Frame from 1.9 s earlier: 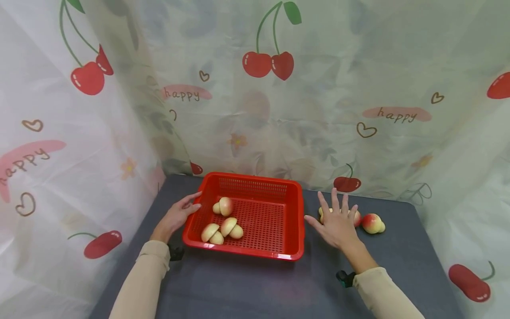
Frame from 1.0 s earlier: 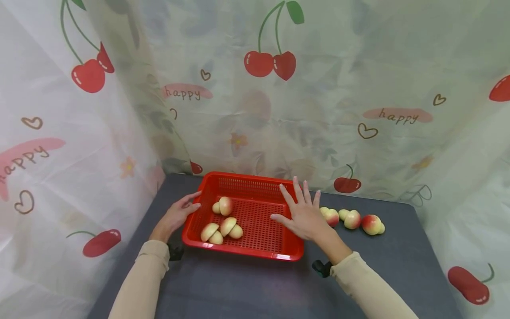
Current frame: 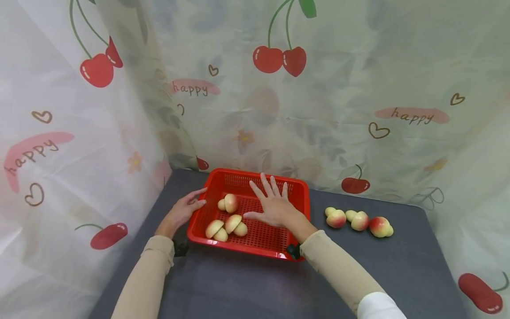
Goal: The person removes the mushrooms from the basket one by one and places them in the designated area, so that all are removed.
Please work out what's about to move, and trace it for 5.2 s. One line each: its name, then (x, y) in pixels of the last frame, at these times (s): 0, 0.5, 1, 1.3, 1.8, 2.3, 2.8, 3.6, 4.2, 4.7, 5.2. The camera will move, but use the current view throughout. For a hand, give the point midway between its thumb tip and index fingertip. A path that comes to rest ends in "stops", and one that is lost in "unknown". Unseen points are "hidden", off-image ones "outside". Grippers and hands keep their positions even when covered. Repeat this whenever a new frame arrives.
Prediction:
cream and red toy mushroom: (236, 225) (236, 225) (236, 225) (236, 225) (235, 224) (235, 225) (239, 218) (248, 208) (274, 204) (305, 206) (326, 213)
right hand: (248, 196) (238, 203) (233, 213) (231, 218) (231, 221) (231, 222) (236, 214) (245, 205) (271, 200) (304, 199) (324, 207)

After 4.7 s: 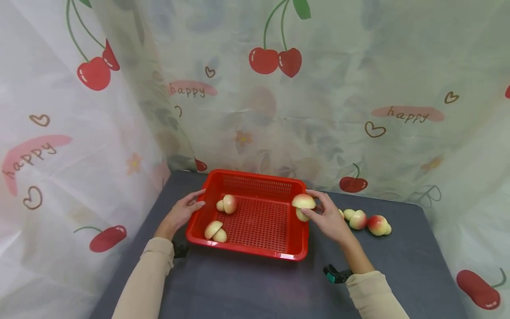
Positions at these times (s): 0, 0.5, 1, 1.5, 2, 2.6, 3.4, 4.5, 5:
cream and red toy mushroom: (304, 206) (324, 212) (336, 226) (338, 236) stops
right hand: (302, 199) (322, 206) (334, 219) (338, 228) (338, 229) (338, 227) (334, 214) (297, 209) (281, 201)

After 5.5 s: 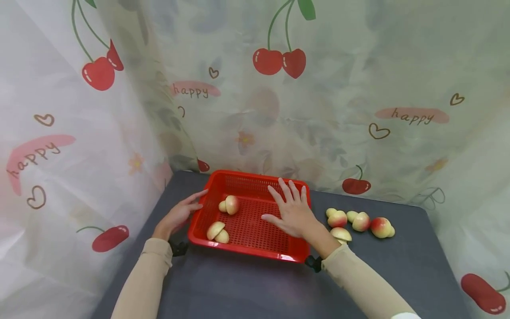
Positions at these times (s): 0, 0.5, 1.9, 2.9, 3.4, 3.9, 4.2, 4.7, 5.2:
cream and red toy mushroom: (229, 205) (229, 205) (229, 205) (230, 207) (235, 203) (242, 196) (248, 193) (265, 197) (280, 199)
right hand: (266, 199) (248, 198) (227, 198) (229, 203) (234, 199) (241, 193) (247, 191) (263, 195) (279, 197)

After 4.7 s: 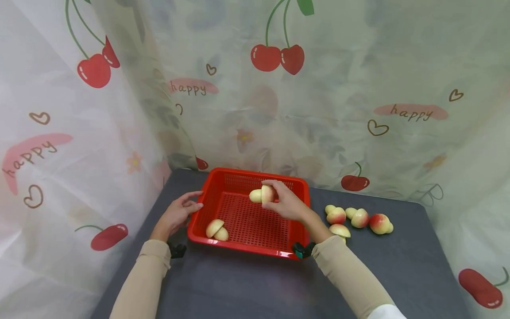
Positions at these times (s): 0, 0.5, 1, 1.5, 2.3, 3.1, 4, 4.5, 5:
cream and red toy mushroom: (264, 195) (279, 197) (293, 199) (308, 203) (338, 215) (360, 229) (365, 238) (362, 237) (358, 239)
right hand: (262, 193) (278, 194) (291, 195) (306, 200) (335, 210) (359, 223) (364, 233) stops

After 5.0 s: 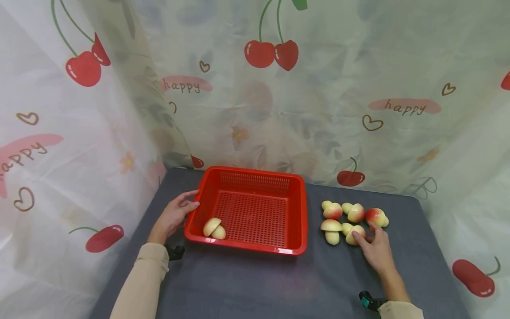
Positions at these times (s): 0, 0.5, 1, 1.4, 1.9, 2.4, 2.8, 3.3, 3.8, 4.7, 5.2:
right hand: (359, 225) (353, 212) (334, 201) (319, 197) (302, 193) (283, 192) unknown

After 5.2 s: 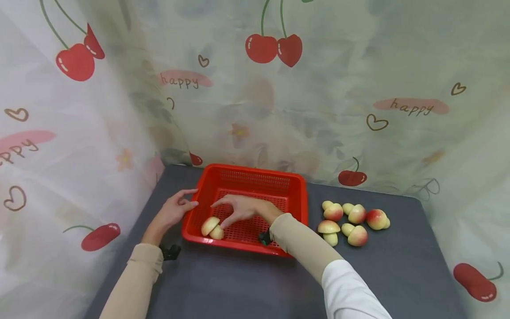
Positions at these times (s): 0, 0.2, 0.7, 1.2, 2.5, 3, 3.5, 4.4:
cream and red toy mushroom: (212, 228) (212, 228) (212, 228) (216, 230) (236, 207) (253, 201) (274, 197) (322, 205)
right hand: (219, 214) (217, 214) (213, 217) (214, 224) (234, 201) (251, 195) (272, 191) (321, 198)

